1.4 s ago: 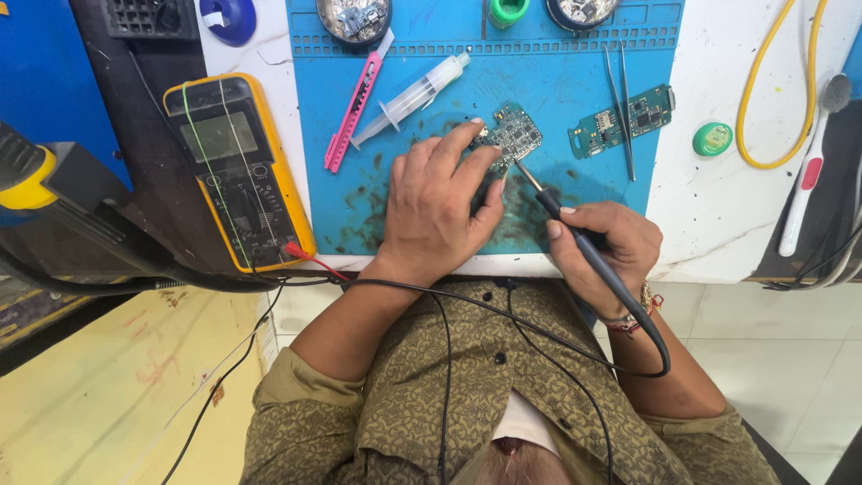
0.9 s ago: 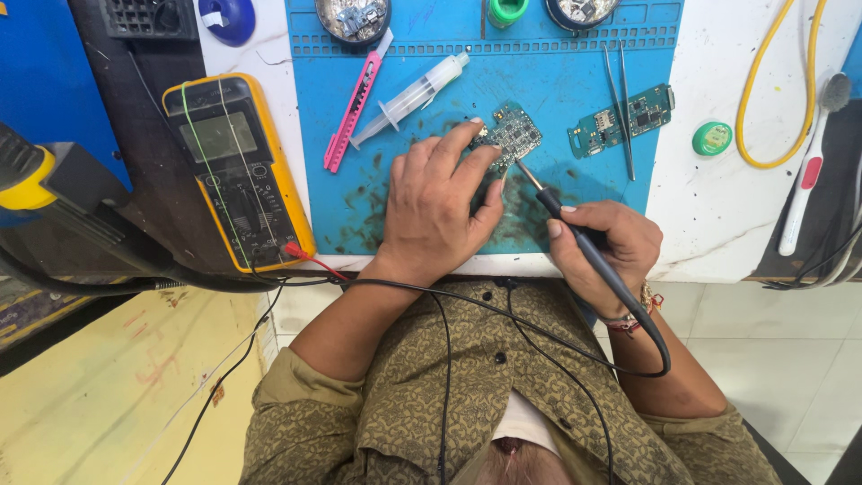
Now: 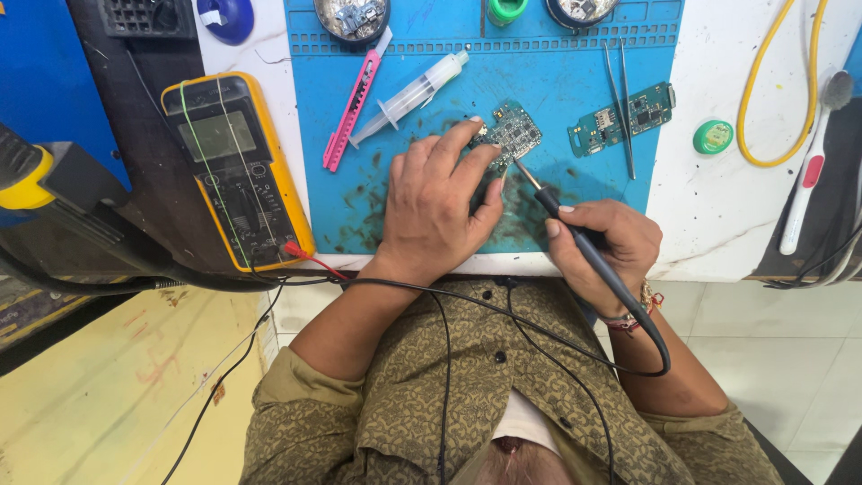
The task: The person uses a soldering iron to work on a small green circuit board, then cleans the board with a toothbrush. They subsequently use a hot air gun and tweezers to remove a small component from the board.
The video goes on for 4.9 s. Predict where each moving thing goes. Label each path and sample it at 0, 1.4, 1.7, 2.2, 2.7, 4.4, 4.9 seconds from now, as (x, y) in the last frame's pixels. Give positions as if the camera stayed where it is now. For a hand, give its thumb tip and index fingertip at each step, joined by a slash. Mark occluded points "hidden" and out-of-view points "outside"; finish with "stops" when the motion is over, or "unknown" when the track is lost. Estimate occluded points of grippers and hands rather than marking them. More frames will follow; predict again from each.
soldering iron: (579, 241) (588, 235) (591, 233) (592, 229) (598, 228) stops
left hand: (497, 188)/(493, 148) (496, 188)/(494, 148) (496, 187)/(494, 147) (497, 187)/(496, 147) (490, 235)/(486, 173) unknown
right hand: (555, 221)/(566, 212) (566, 213)/(577, 206) (569, 210)/(582, 203) (573, 208)/(586, 201) (580, 205)/(595, 196) stops

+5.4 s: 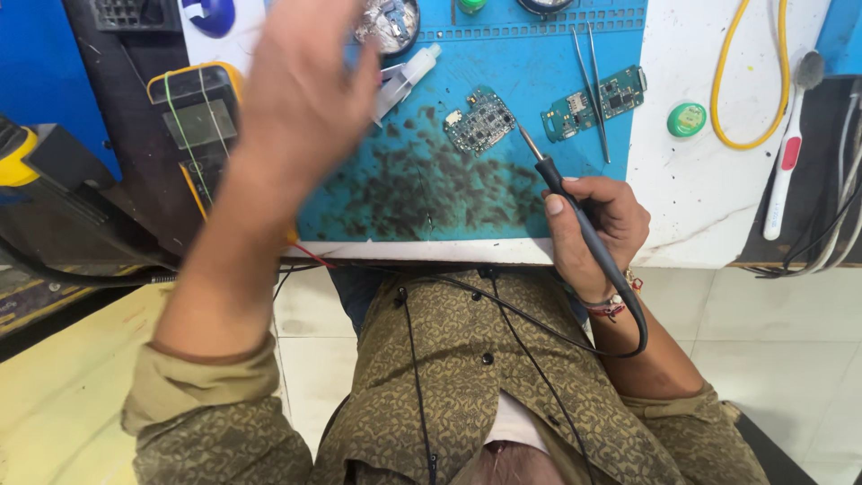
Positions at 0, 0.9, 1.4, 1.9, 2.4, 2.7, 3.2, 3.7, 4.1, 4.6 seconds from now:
soldering iron: (576, 216) (577, 214) (637, 181) (665, 203) (656, 169) (642, 149) (637, 150) (644, 163) (592, 190) (585, 202)
flux syringe: (397, 85) (393, 82) (422, 136) (424, 133) (440, 134) (449, 137) (453, 138) (400, 108) (361, 112) (361, 112)
metal tweezers: (593, 92) (593, 92) (593, 92) (597, 161) (623, 165) (608, 154) (603, 154) (607, 156) (559, 190) (447, 174)
right hand: (559, 196)/(573, 183) (560, 196)/(573, 182) (600, 161)/(626, 144) (627, 169)/(665, 167) (609, 163)/(648, 156) (599, 155)/(644, 144) (594, 151)/(634, 148) (614, 162)/(646, 154) (543, 189)/(576, 193) (548, 244)/(576, 175)

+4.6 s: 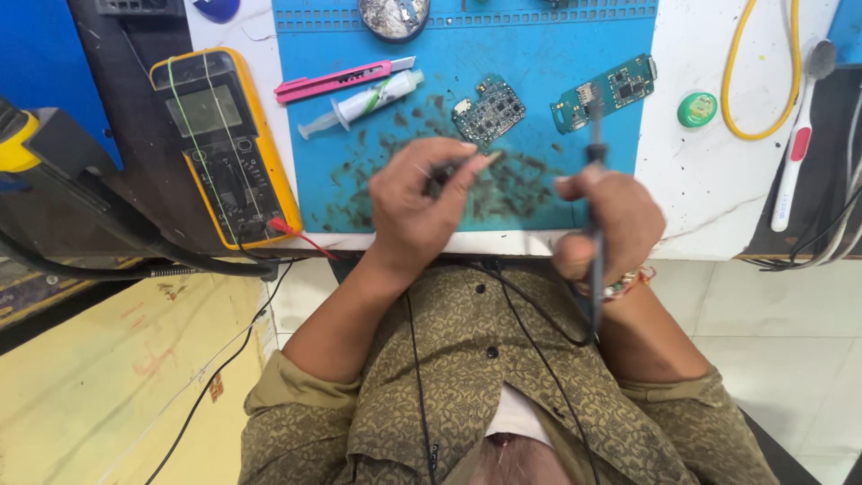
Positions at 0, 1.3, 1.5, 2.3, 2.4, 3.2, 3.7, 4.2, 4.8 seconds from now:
soldering iron: (595, 195) (552, 220) stops
left hand: (477, 165)/(469, 153) (476, 147)/(460, 148) stops
right hand: (557, 238)/(586, 169) (523, 200)/(538, 188) stops

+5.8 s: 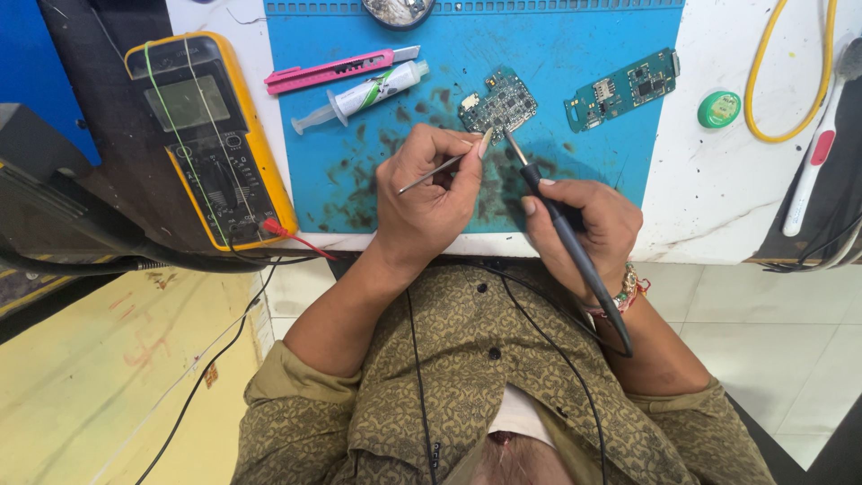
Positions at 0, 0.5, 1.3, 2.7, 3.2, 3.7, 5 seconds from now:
right hand: (527, 200)/(546, 188) (529, 199)/(548, 187) (527, 199)/(545, 188) (534, 204)/(550, 191) (543, 199)/(561, 188) (540, 200)/(558, 187) (545, 195)/(565, 185)

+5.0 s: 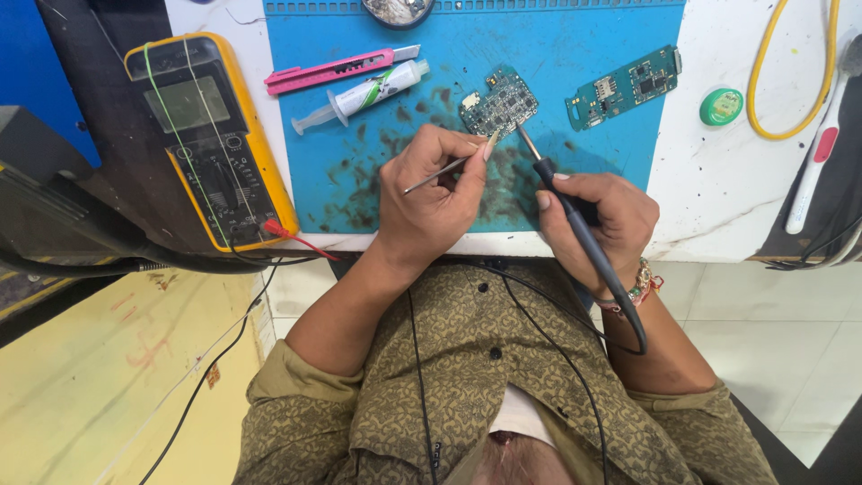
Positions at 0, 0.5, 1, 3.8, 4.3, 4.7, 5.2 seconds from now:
metal tweezers: (451, 164) (450, 165) (451, 166) (325, 333) (334, 320) (343, 306) (392, 148)
white and pink toothbrush: (826, 141) (826, 141) (826, 141) (826, 141) (826, 141) (826, 141) (803, 149)
left hand: (483, 150)/(466, 152) (483, 149)/(466, 151) (482, 149)/(467, 151) (359, 310)/(358, 300) (369, 298)/(370, 292) (372, 284)/(379, 285) (406, 168)/(368, 179)

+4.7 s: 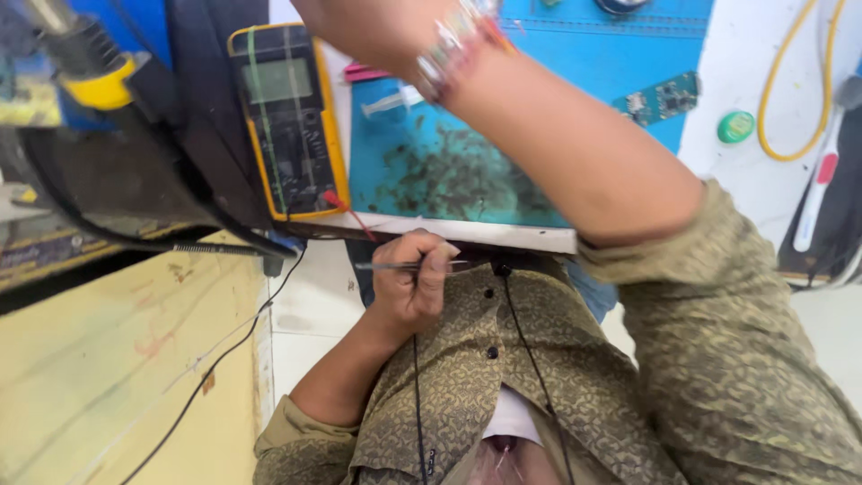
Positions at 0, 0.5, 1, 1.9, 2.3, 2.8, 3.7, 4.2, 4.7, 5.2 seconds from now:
small green circuit board: (549, 124) (549, 124) (549, 124) (538, 142) (541, 150) (536, 140) (529, 144) stops
metal tweezers: (412, 265) (470, 134) hidden hidden hidden hidden hidden hidden (423, 171) (423, 171)
white and pink toothbrush: (826, 167) (829, 181) (710, 186) (609, 209) (594, 197) (594, 214) (572, 173) (589, 208) (596, 206) (598, 222)
left hand: (444, 246)/(445, 252) (478, 154)/(444, 159) (542, 162)/(542, 90) (549, 172)/(535, 111) (550, 170)/(537, 113) (550, 171)/(539, 110) (545, 167)/(534, 109) (544, 171)/(530, 114) (549, 169)/(535, 109) (545, 173)/(532, 115)

